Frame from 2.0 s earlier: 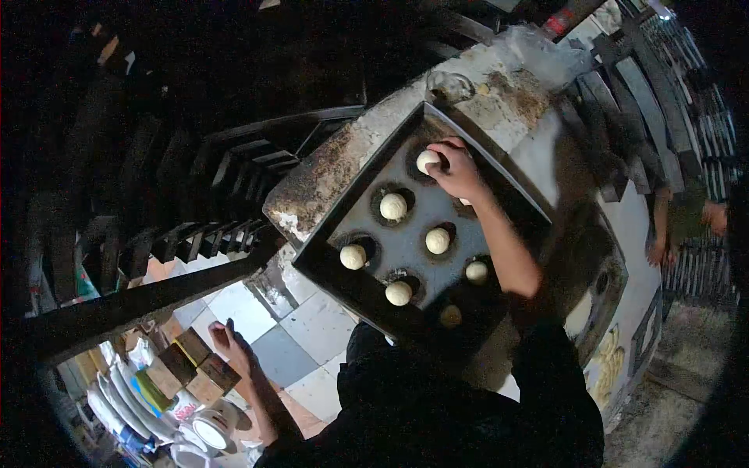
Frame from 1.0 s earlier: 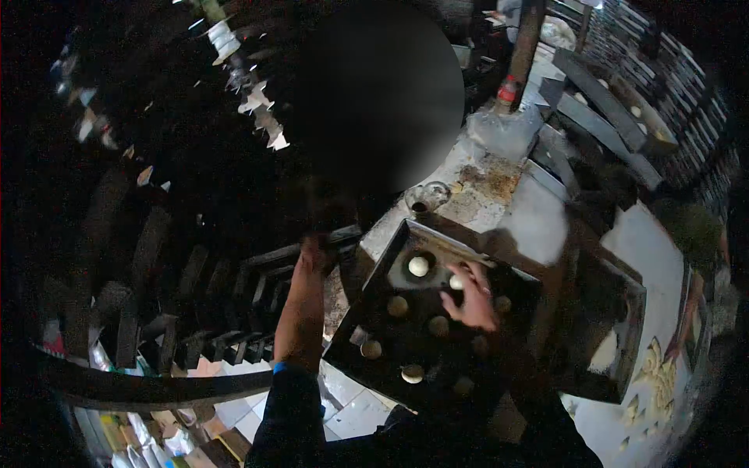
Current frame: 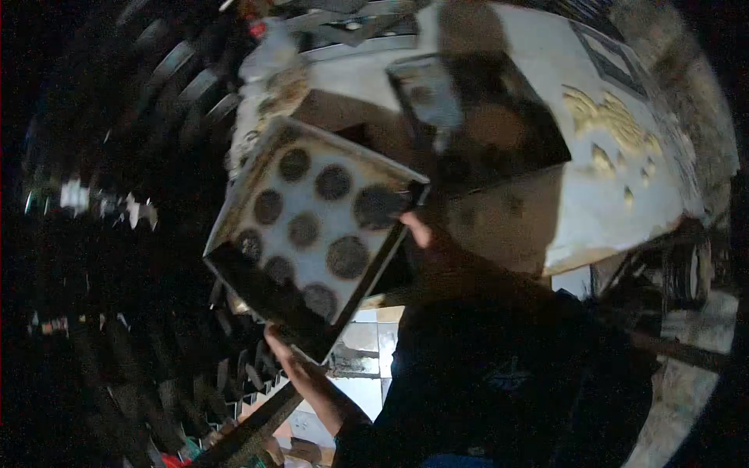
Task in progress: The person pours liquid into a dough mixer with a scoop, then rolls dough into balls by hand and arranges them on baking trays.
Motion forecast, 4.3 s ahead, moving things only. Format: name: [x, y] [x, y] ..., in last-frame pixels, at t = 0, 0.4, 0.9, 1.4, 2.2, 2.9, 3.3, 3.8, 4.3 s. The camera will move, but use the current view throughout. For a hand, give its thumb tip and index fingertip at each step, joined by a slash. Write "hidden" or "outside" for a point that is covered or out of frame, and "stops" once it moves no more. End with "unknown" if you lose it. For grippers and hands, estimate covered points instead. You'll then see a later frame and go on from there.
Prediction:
square metal baking tray: [311, 232] [297, 237] [312, 230] stops
round dough ball: hidden hidden [571, 214] [551, 196] [563, 213] [510, 141] [486, 148] [375, 206] [376, 206]
left hand: [272, 318]/[277, 315] [265, 316]/[255, 319] [478, 255]/[472, 243] [479, 235]/[471, 229] [551, 220]/[548, 211] [478, 224]/[469, 213] [447, 253]/[431, 246] [447, 255]/[432, 247] [507, 211]/[496, 205]
right hand: [406, 205]/[417, 199] [473, 228]/[476, 205] [561, 215]/[562, 205] [544, 195]/[543, 184] [572, 214]/[575, 188] [512, 146]/[503, 131] [486, 152]/[471, 135] [384, 215]/[361, 199] [567, 180]/[571, 168]

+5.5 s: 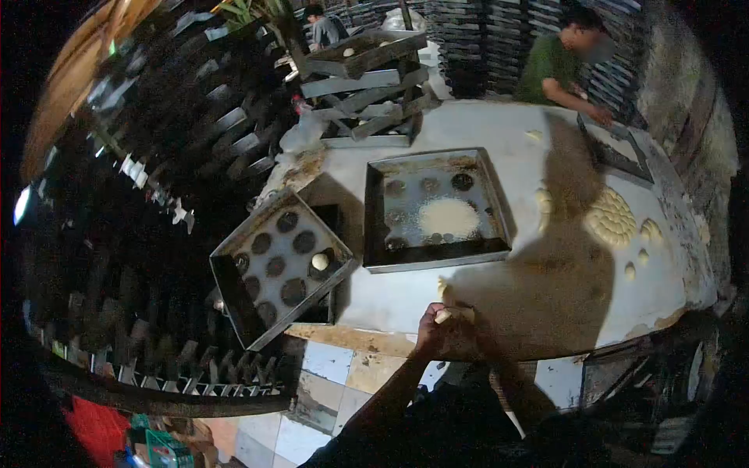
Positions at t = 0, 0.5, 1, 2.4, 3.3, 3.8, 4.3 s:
round dough ball: [465, 315] [547, 320] [542, 302] [538, 267] [488, 305] [501, 309] [513, 305]
round dough ball: [442, 316] [380, 325] [382, 319] [385, 295] [397, 303] [420, 301] [421, 310]
left hand: [442, 311]/[444, 303] [398, 323]/[394, 312] [393, 311]/[392, 302] [394, 289]/[393, 285] [405, 300]/[405, 287] [427, 295]/[424, 289] [428, 299]/[420, 289]
right hand: [475, 310]/[471, 300] [529, 322]/[534, 307] [524, 304]/[524, 290] [526, 266]/[528, 258] [477, 307]/[483, 294] [491, 309]/[496, 294] [508, 301]/[508, 290]

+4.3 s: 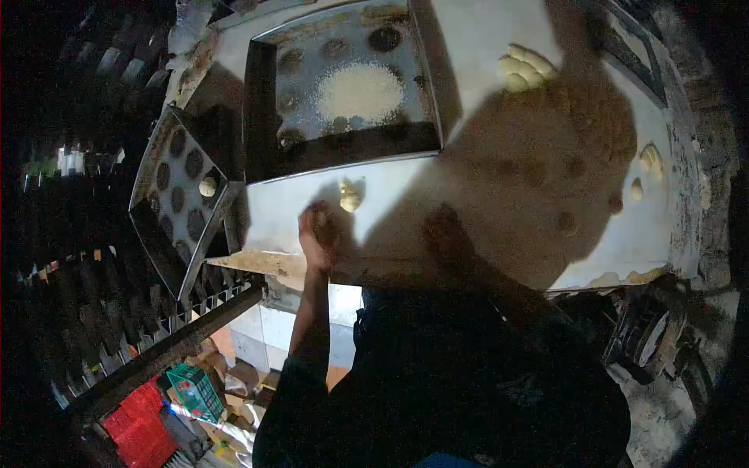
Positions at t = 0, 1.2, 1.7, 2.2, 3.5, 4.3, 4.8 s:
round dough ball: [441, 229] [386, 170] [324, 116] [192, 225] stops
round dough ball: [324, 227] [304, 218] [304, 218] hidden [462, 214] [466, 212] [485, 221]
left hand: [328, 215]/[319, 202] [364, 205]/[352, 184] [251, 277]/[246, 278] [234, 284]/[233, 291] [331, 269]/[324, 275] [385, 235]/[375, 229] [456, 207]/[455, 191]
right hand: [438, 217]/[440, 201] [386, 181]/[381, 151] [315, 118]/[306, 103] [192, 232]/[180, 222] [429, 200]/[435, 187] [447, 222]/[462, 193] [478, 224]/[490, 201]

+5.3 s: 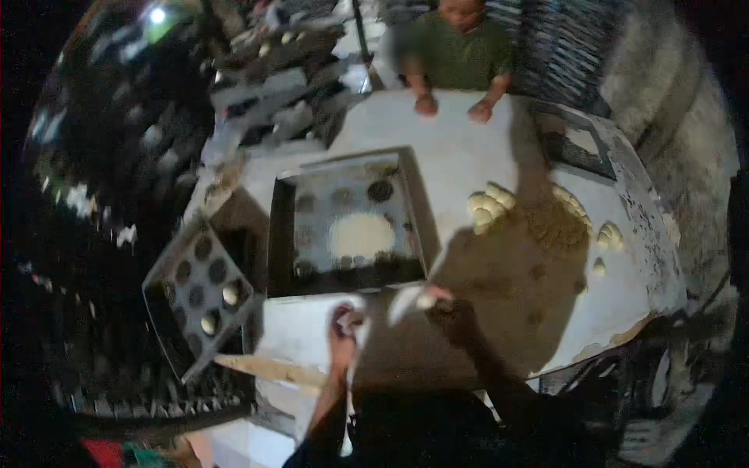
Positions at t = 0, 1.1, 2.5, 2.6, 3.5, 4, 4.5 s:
round dough ball: [427, 301] [271, 253] [214, 271] stops
left hand: [348, 313]/[345, 303] [291, 320]/[263, 309] [347, 388]/[350, 385] [356, 389]/[358, 386] [331, 432]/[336, 426] [337, 434]/[338, 426] [511, 303]/[507, 281]
right hand: [427, 309]/[431, 290] [265, 266]/[264, 249] [413, 363]/[410, 354] [425, 368]/[422, 360] [370, 414]/[368, 411] [386, 393]/[386, 390] [548, 328]/[552, 327]

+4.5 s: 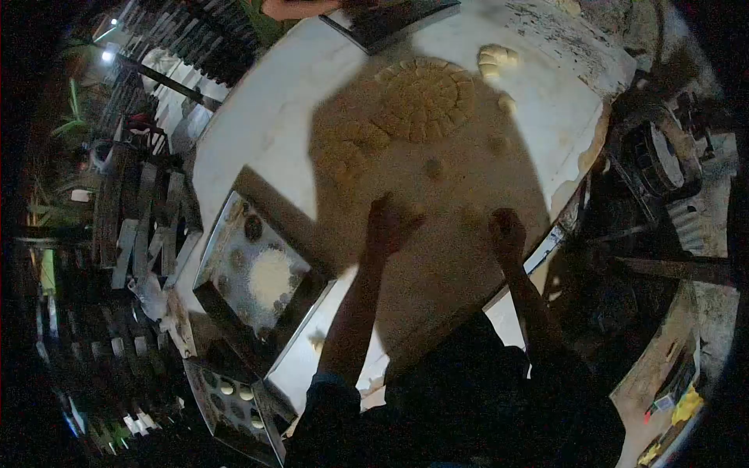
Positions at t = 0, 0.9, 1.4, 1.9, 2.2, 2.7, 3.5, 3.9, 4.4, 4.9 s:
round dough ball: [501, 226] [396, 266] [374, 267] [374, 273] [375, 241] [348, 342] [317, 339] [410, 274] [407, 289] [410, 279]
round dough ball: [398, 216] [300, 383] [291, 372] [293, 373] [296, 384] [298, 396] [315, 364] [336, 334] [345, 345] [345, 363]
left hand: [426, 228]/[407, 208] [306, 372]/[292, 370] [299, 364]/[285, 363] [295, 365]/[287, 367] [301, 374]/[292, 372] [300, 384]/[296, 382] [319, 348]/[312, 342] [347, 321]/[333, 313] [351, 337]/[342, 331] [336, 353]/[329, 345]
right hand: [490, 217]/[493, 212] [377, 278]/[374, 262] [364, 278]/[362, 264] [360, 278]/[358, 267] [357, 246]/[358, 236] [339, 341]/[336, 334] [310, 342]/[311, 335] [396, 273]/[401, 270] [398, 296]/[394, 274] [392, 262]/[388, 250]

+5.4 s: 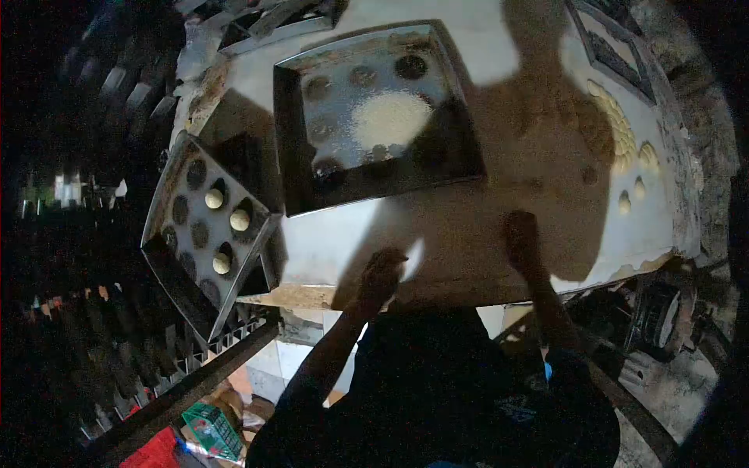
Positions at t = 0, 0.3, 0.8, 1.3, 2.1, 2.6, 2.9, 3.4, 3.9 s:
round dough ball: [518, 233] [453, 255] [444, 264] [449, 246] [428, 260] [421, 246] [421, 245] [428, 219] [399, 138]
round dough ball: [386, 269] [333, 257] [340, 268] [335, 268] [353, 264] [341, 247] [336, 245] stops
left hand: [397, 262]/[398, 254] [345, 246]/[341, 233] [348, 259]/[346, 244] [347, 254]/[346, 241] [361, 260]/[358, 246] [350, 250]/[337, 231] [417, 251]/[403, 226] [414, 240]/[404, 224] [334, 327]/[329, 322]
right hand: [510, 221]/[512, 214] [434, 253]/[438, 237] [423, 262]/[427, 245] [427, 243]/[428, 229] [416, 255]/[416, 244] [415, 254]/[416, 227] [442, 252]/[438, 216] [434, 224]/[427, 199] [401, 142]/[388, 125]

